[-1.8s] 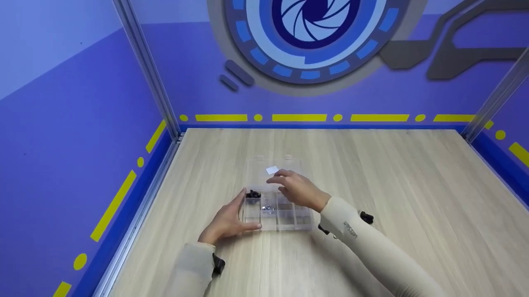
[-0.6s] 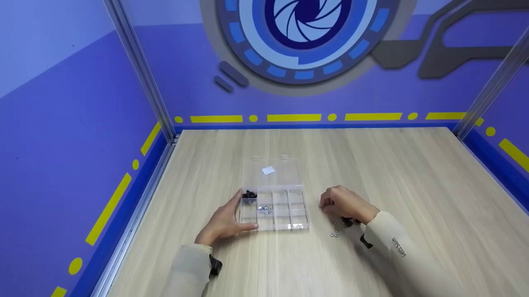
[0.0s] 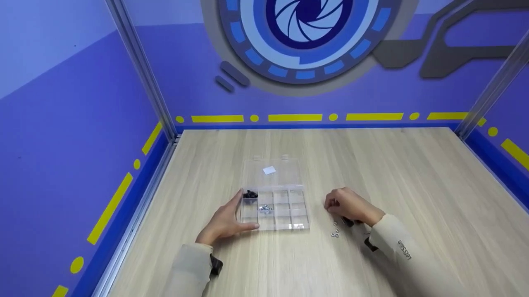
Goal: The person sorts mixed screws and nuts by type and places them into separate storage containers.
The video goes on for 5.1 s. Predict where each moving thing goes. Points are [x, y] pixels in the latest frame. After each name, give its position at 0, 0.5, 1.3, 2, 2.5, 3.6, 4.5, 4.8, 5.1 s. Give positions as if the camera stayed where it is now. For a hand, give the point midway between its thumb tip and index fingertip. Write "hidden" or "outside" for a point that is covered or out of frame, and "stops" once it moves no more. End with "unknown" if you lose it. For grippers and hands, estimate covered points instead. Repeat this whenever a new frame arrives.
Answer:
thin silver screw: hidden [325, 206] [299, 188] [294, 193] [293, 196] stops
right hand: [330, 212] [329, 209] [303, 191] [300, 193] [302, 196] [302, 194] [344, 207] [351, 210] [358, 212]

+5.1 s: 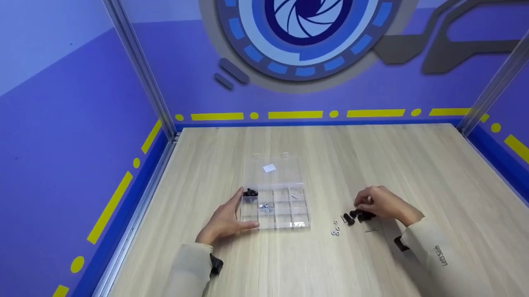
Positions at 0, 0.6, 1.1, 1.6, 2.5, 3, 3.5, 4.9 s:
thin silver screw: hidden hidden [365, 212] [366, 209] [344, 191] [316, 185] [299, 188] hidden
right hand: [359, 209] [366, 214] [368, 216] [373, 211] [347, 194] [320, 190] [309, 191] [304, 197]

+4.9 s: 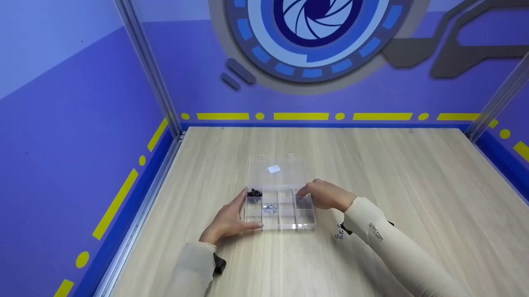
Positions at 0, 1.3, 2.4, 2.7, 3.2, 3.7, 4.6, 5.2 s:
thin silver screw: [375, 235] [375, 235] [375, 235] [375, 234] [376, 232] [379, 221] [360, 219] [357, 217]
right hand: [309, 199] [339, 207] [376, 238] [377, 237] [378, 235] [380, 223] [361, 224] [359, 224]

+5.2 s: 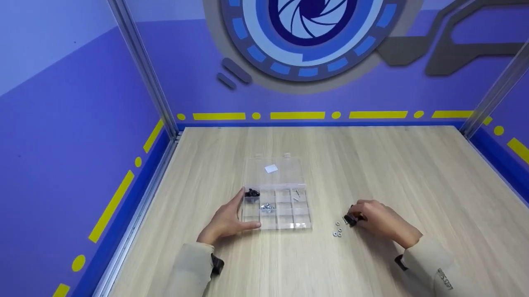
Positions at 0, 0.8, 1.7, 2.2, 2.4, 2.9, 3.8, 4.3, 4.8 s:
thin silver screw: [354, 215] [351, 211] [318, 193] [301, 188] [300, 192] [299, 192] hidden hidden [299, 193]
right hand: [356, 222] [356, 217] [321, 195] [304, 192] [303, 197] [303, 195] [299, 195] [299, 195] [313, 197]

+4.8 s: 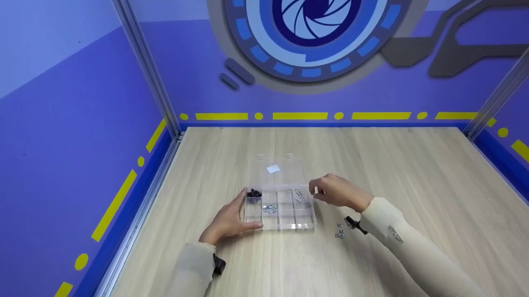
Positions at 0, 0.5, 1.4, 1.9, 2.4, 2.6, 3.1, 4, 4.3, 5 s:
thin silver screw: [346, 222] [346, 222] [345, 221] [341, 219] [340, 212] [337, 209] [327, 205] [305, 192] stops
right hand: [315, 198] [341, 222] [348, 225] [344, 224] [343, 217] [341, 213] [329, 207] [308, 195] stops

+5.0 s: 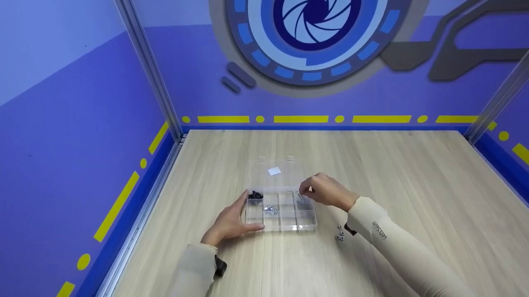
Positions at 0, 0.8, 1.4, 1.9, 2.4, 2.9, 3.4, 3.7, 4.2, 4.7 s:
right hand: [306, 196] [307, 199] [306, 198] [306, 199] [314, 198] [328, 211] [335, 223] [337, 226] [340, 229] [341, 229]

